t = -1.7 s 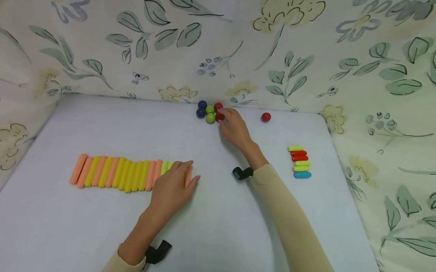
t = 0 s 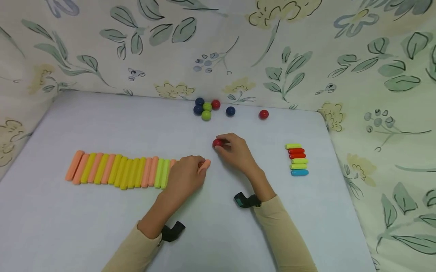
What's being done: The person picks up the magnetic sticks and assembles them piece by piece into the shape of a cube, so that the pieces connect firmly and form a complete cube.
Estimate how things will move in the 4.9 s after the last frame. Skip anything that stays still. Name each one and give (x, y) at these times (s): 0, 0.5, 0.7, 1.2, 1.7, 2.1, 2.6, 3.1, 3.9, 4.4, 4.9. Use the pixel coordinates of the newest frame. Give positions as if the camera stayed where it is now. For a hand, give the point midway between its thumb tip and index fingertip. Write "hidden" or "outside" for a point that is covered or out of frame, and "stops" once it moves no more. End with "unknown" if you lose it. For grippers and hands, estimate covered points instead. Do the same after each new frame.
peach magnetic stick: (201, 169) (210, 164) stops
dark blue magnetic ball: (230, 111) (230, 111) (230, 111) (230, 111) (230, 111) (230, 111) (230, 111) (231, 135) (222, 172) (215, 185) (212, 184)
left hand: (207, 167) (212, 157) stops
right hand: (216, 143) (215, 142) (215, 142) (213, 143) (212, 144) (218, 134) (228, 110) (230, 133) (221, 174) (212, 188) (210, 188)

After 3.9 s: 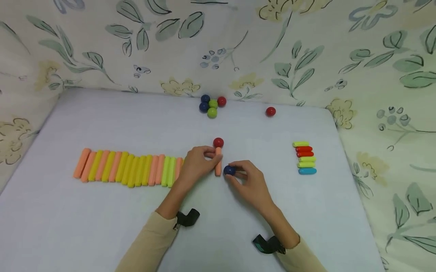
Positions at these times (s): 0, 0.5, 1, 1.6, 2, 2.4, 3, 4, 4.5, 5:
red magnetic ball: (218, 142) (218, 142) (218, 142) (218, 142) (218, 142) (225, 145) (245, 149) (252, 150) stops
peach magnetic stick: (218, 162) (218, 161) (218, 162) (220, 163) (220, 163) (224, 163) (244, 167) stops
dark blue magnetic ball: (229, 171) (222, 184) (219, 183) (219, 182) (219, 182) (225, 183) (245, 188) (254, 189) stops
yellow magnetic stick: hidden hidden hidden hidden hidden hidden (186, 174) (198, 167) (227, 147) (228, 147)
left hand: (219, 155) (218, 154) (219, 155) (219, 154) (216, 153) (215, 155) (189, 165) (199, 167) (227, 146) (228, 147)
right hand: (228, 173) (219, 186) (217, 187) (226, 164) (219, 158) (224, 158) (244, 161) stops

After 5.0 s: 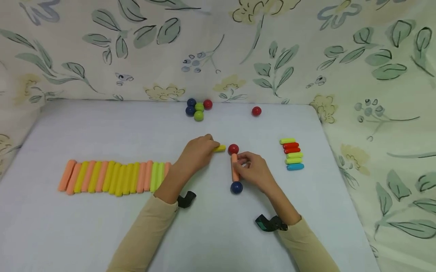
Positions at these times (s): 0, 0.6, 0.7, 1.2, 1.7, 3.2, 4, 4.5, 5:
green magnetic ball: (199, 116) (199, 116) (199, 116) (199, 116) (199, 115) (197, 148) (201, 150) (201, 149) (200, 145)
left hand: (215, 149) (219, 148) (220, 148) (204, 125) (201, 120) (203, 149) (208, 151) (208, 150) (203, 146)

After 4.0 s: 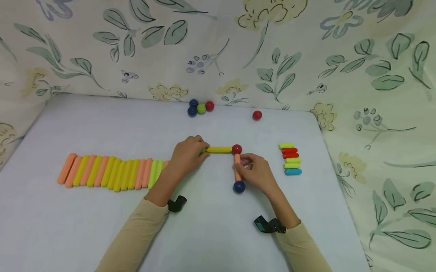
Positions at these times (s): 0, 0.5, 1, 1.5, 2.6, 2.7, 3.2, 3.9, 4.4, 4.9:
peach magnetic stick: (166, 165) hidden hidden hidden (177, 171) (179, 171) (190, 165) (198, 163) stops
left hand: (208, 152) (208, 150) (203, 146) (200, 144) (180, 169) (183, 169) (194, 156) (199, 156) stops
right hand: (236, 162) (236, 162) (236, 162) (238, 160) (237, 159) (237, 159) (237, 160) (236, 160) (238, 160) (250, 132)

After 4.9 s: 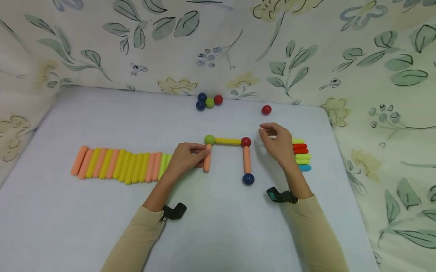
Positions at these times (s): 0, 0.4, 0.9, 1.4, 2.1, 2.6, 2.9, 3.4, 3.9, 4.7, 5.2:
red magnetic ball: (266, 110) (266, 110) (266, 110) (265, 113) (231, 144) (211, 176) (208, 180) stops
left hand: (207, 150) (207, 150) (208, 151) (208, 151) (208, 151) (208, 150) (208, 150) (208, 150) (209, 151) (207, 150) (179, 150)
right hand: (260, 128) (265, 109) (265, 107) (263, 111) (229, 147) (208, 181) (206, 184) (206, 183) (229, 159) (247, 154) (248, 155)

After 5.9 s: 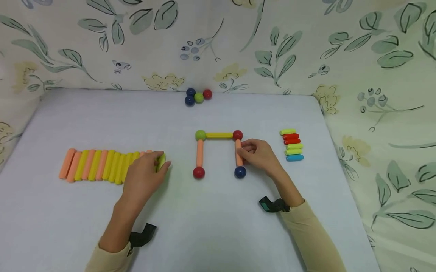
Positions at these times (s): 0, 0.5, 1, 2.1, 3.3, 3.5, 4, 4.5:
lime green magnetic stick: (161, 164) (168, 164) (174, 163) (224, 172) (224, 172) (224, 172) (217, 173) (217, 173)
left hand: (165, 160) (170, 163) (175, 164) (226, 174) (226, 174) (225, 174) (217, 164) (191, 153)

